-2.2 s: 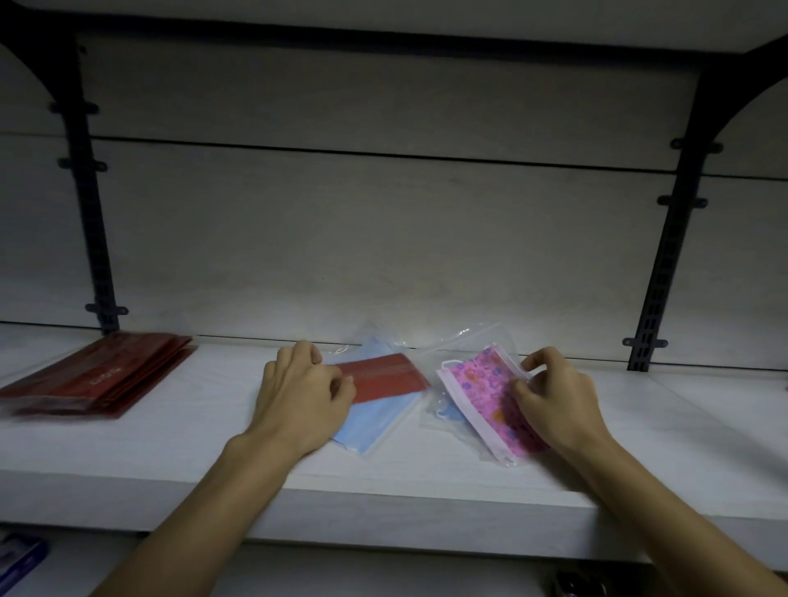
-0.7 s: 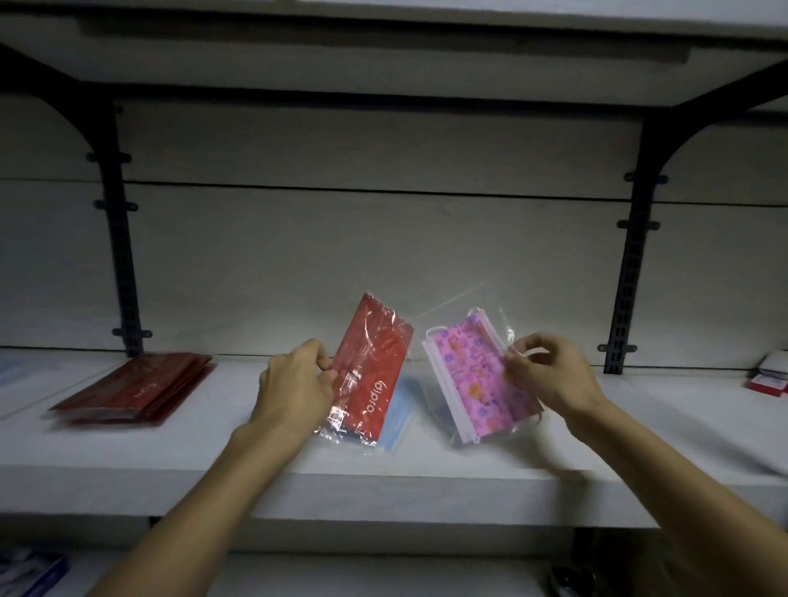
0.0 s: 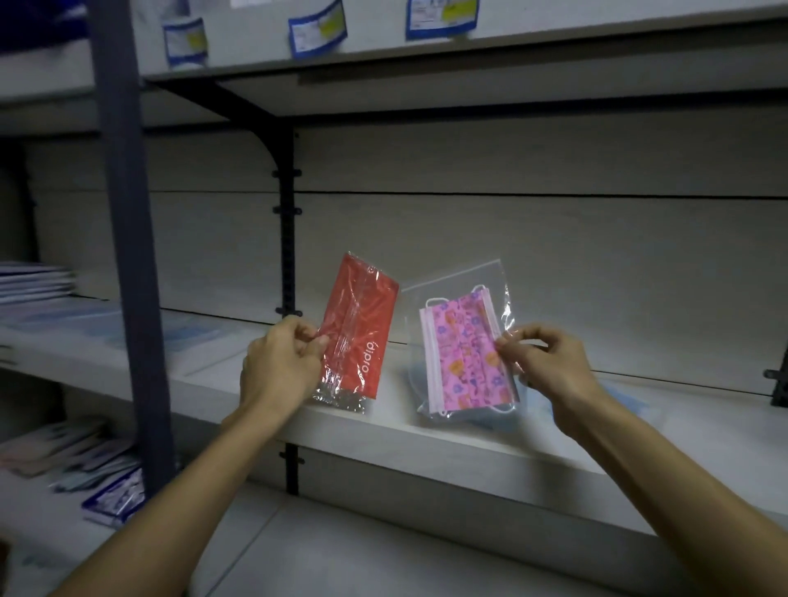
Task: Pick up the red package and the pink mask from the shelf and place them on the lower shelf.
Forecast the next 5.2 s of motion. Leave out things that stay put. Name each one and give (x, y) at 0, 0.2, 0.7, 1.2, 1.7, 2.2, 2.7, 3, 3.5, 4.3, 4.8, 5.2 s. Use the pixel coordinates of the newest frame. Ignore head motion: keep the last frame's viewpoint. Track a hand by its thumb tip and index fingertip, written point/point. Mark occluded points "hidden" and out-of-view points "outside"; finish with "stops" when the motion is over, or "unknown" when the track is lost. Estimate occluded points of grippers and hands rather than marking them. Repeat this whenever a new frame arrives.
red mask package: (356, 332) (312, 317) (292, 325) (305, 351) (299, 348) stops
pink patterned mask in bag: (465, 351) (412, 338) (365, 340) (363, 331) (351, 334) (271, 354) (46, 349) outside outside outside outside (13, 303)
left hand: (325, 332)/(318, 333) (280, 316)/(274, 319) (272, 315)/(264, 317) (280, 328)/(269, 328) (258, 328)/(253, 328) (172, 368)/(168, 374) outside outside outside outside outside outside
right hand: (500, 340)/(505, 343) (444, 329)/(447, 331) (392, 331)/(396, 333) (387, 322)/(388, 323) (375, 318)/(377, 321) (303, 337)/(311, 338) (101, 327)/(106, 326) outside outside outside/(6, 271) (16, 278)/(11, 280) (25, 285)/(51, 287)

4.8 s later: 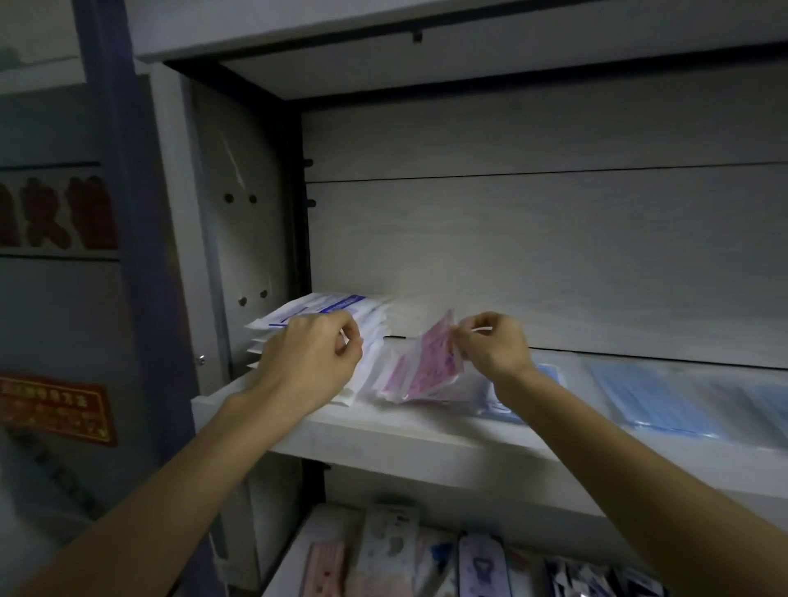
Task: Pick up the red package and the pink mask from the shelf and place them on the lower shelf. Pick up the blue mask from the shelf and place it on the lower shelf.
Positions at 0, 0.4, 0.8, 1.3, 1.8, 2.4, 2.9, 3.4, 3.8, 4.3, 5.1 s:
pink patterned mask in bag: (431, 358) (419, 370) (442, 382) (442, 382) (442, 382) hidden hidden hidden hidden hidden hidden
left hand: (355, 332)/(357, 335) (351, 326)/(354, 331) (438, 349)/(438, 350) (674, 406)/(667, 412) outside outside outside outside outside outside outside
right hand: (450, 329)/(453, 335) (436, 338)/(457, 337) (515, 353)/(533, 341) outside unknown

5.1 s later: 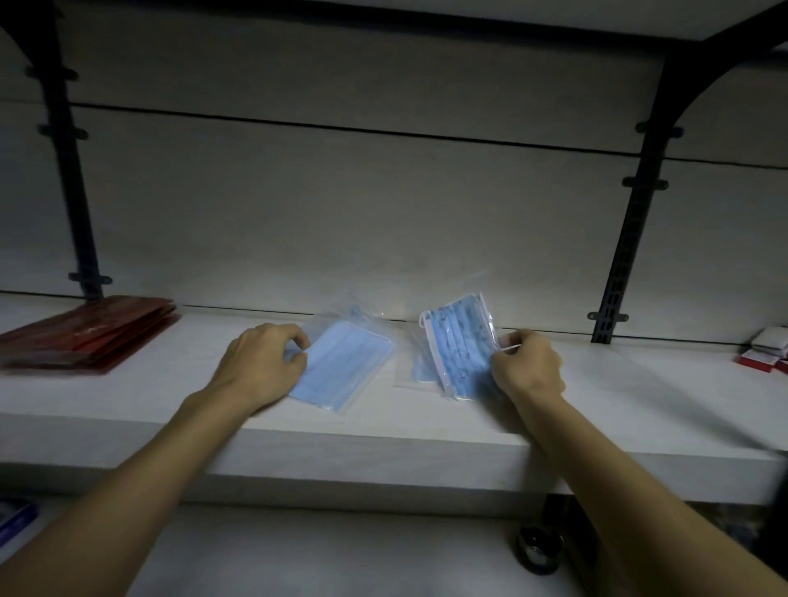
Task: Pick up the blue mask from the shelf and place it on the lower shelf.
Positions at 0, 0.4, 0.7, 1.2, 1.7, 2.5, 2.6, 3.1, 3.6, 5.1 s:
plain blue mask in bag: (341, 363) (335, 360) (337, 355) (319, 315) (124, 313) outside hidden outside outside outside
blue patterned mask in bag: (462, 346) (460, 344) (460, 340) (458, 288) (324, 299) outside outside outside outside outside
left hand: (303, 352)/(308, 344) (302, 362)/(301, 339) (304, 355)/(306, 345) (283, 317)/(268, 310) (52, 337)/(21, 340) unknown
right hand: (503, 360)/(497, 345) (491, 346)/(497, 340) (486, 340)/(495, 337) (490, 301)/(493, 293) (368, 309)/(374, 305) outside outside outside outside outside

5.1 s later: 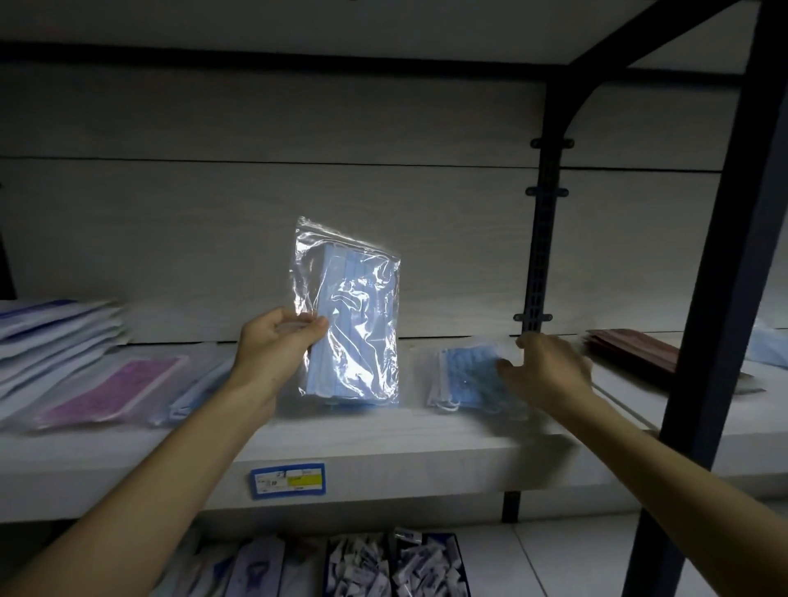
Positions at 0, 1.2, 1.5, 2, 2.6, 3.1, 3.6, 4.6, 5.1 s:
plain blue mask in bag: (352, 320) (360, 370) (363, 380) (363, 380) (363, 380) (363, 380) hidden hidden hidden
left hand: (327, 318)/(318, 319) (344, 347)/(320, 340) (328, 342)/(300, 323) (358, 359)/(344, 337) (621, 450)/(604, 428) outside outside outside outside
right hand: (499, 358)/(519, 351) (440, 321)/(441, 308) (436, 325)/(436, 311) (475, 360)/(477, 340) outside outside outside outside outside

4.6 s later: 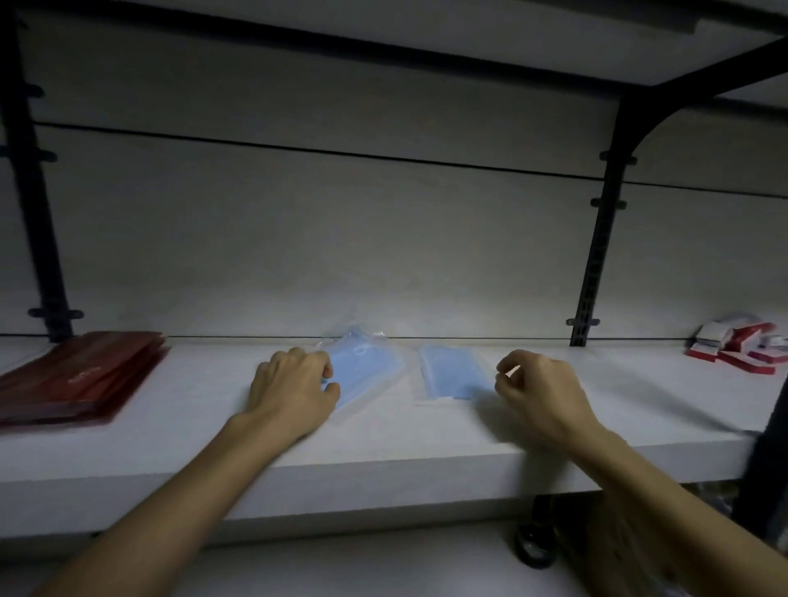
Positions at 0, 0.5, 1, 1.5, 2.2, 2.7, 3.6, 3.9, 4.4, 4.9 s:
plain blue mask in bag: (357, 370) (357, 370) (347, 383) (343, 381) (341, 376) (341, 363) (345, 339) (341, 325) (269, 366) outside
plain blue mask in clear wrapper: (452, 372) (450, 377) (452, 386) (452, 383) (461, 383) (475, 371) (497, 355) (511, 345) (490, 352) (317, 444)
left hand: (335, 372)/(329, 364) (319, 366)/(315, 371) (315, 375)/(304, 364) (297, 380)/(304, 367) (304, 382)/(309, 370) (303, 371)/(305, 363) (311, 354)/(304, 345) (315, 348)/(307, 335) (246, 416)/(229, 410) outside
right hand: (501, 376)/(497, 371) (464, 378)/(461, 371) (472, 392)/(456, 377) (466, 382)/(464, 376) (485, 377)/(488, 365) (506, 366)/(497, 362) (518, 351)/(515, 351) (529, 331)/(529, 304) (518, 301)/(504, 306) (354, 323)/(336, 333)

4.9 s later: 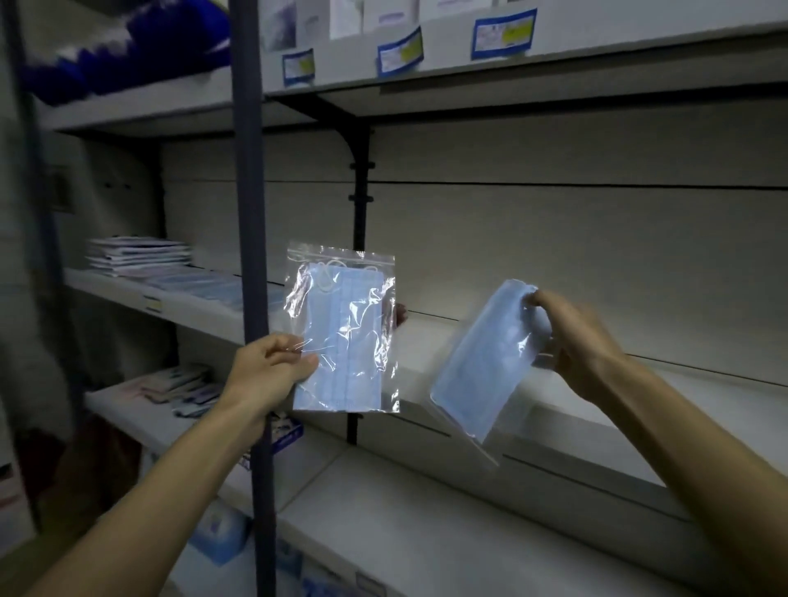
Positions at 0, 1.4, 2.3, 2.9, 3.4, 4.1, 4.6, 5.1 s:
plain blue mask in bag: (342, 335) (68, 274) (112, 257) (202, 267) (213, 282) (209, 290) (209, 290) hidden
plain blue mask in clear wrapper: (489, 363) (160, 296) (188, 250) (242, 251) (246, 252) (213, 254) (217, 274) (216, 284)
left hand: (319, 358)/(308, 346) (63, 291)/(57, 284) (117, 270)/(116, 265) (205, 271)/(206, 268) (218, 280)/(216, 274) (193, 257)/(197, 251) (186, 259)/(191, 254) (181, 261)/(188, 256)
right hand: (522, 296)/(512, 304) (173, 261)/(177, 265) (196, 258)/(195, 254) (247, 254)/(246, 249) (252, 252)/(250, 250) (220, 252)/(219, 249) (221, 268)/(229, 270) (223, 281)/(226, 283)

